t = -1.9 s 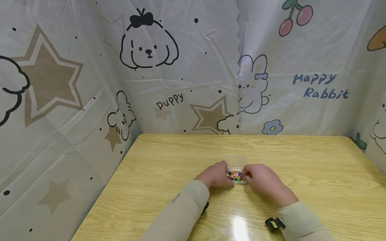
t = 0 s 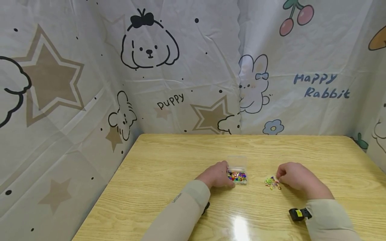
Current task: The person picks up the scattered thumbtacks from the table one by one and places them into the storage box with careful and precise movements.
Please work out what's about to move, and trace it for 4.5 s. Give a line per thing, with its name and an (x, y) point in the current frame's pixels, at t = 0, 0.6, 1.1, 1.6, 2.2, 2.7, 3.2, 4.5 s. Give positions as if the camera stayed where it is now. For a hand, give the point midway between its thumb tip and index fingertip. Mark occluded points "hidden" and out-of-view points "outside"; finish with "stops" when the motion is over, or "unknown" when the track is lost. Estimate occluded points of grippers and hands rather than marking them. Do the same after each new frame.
small thumbtack: (278, 179) (256, 176) (243, 177) hidden hidden hidden hidden hidden
small thumbtack: hidden hidden hidden hidden hidden (277, 181) (279, 181) (244, 177)
right hand: (272, 177) (250, 174) (238, 176) unknown

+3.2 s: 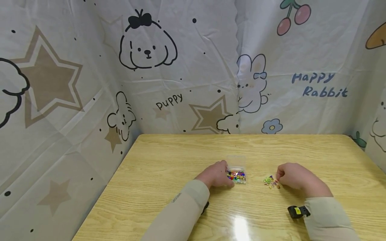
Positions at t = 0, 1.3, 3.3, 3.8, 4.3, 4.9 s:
small thumbtack: (277, 180) (243, 176) hidden hidden hidden hidden
small thumbtack: hidden hidden (273, 177) (266, 172) (247, 177) (243, 178)
right hand: (273, 178) (239, 175) (267, 174) (259, 170) (243, 173) (240, 174)

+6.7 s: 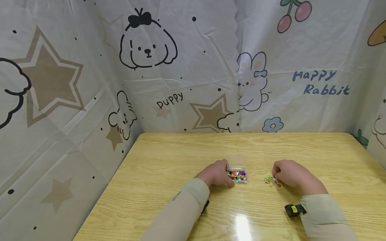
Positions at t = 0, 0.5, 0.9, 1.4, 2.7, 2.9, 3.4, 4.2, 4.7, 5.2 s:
blue thumbtack: (274, 177) (256, 174) (246, 175) (245, 176) hidden hidden hidden hidden hidden hidden
small thumbtack: hidden hidden hidden hidden (272, 176) (271, 172) (257, 172) (243, 176) hidden hidden
right hand: (269, 173) (251, 170) (241, 172) (241, 172) (266, 173) (265, 171) (251, 169) (239, 175) (250, 166) (264, 171)

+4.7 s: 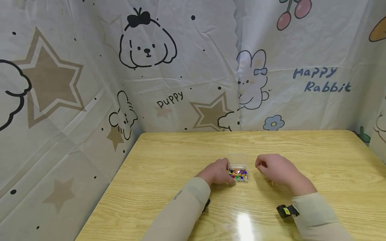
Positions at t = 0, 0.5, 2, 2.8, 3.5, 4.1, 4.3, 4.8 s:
small thumbtack: hidden (271, 173) (252, 171) (244, 174) hidden hidden hidden hidden
small thumbtack: hidden hidden hidden hidden hidden (278, 177) (278, 176) (268, 168)
right hand: (251, 165) (265, 169) (247, 168) (241, 173) (265, 169) (272, 176) (272, 174) (262, 166)

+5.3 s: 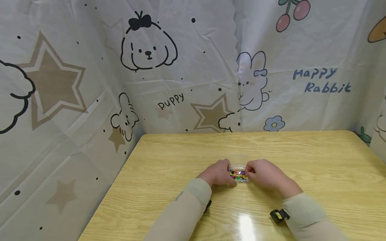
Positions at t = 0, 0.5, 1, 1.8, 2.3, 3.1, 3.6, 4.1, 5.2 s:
pink thumbtack: hidden hidden hidden (278, 182) (268, 178) (244, 177) (246, 179) (246, 179) hidden
small thumbtack: hidden hidden hidden hidden hidden hidden hidden (274, 179) (256, 174)
right hand: (242, 172) (240, 173) (246, 169) (274, 181) (263, 176) (239, 174) (248, 168) (270, 177) (251, 171)

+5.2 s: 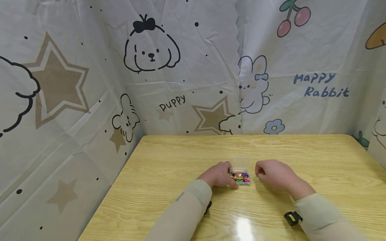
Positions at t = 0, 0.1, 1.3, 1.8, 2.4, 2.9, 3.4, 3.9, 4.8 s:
small thumbtack: hidden hidden hidden (273, 181) (273, 179) (258, 176) (244, 178) hidden hidden
right hand: (252, 172) (247, 173) (259, 170) (269, 178) (267, 176) (252, 173) (240, 175) (242, 172) (265, 178)

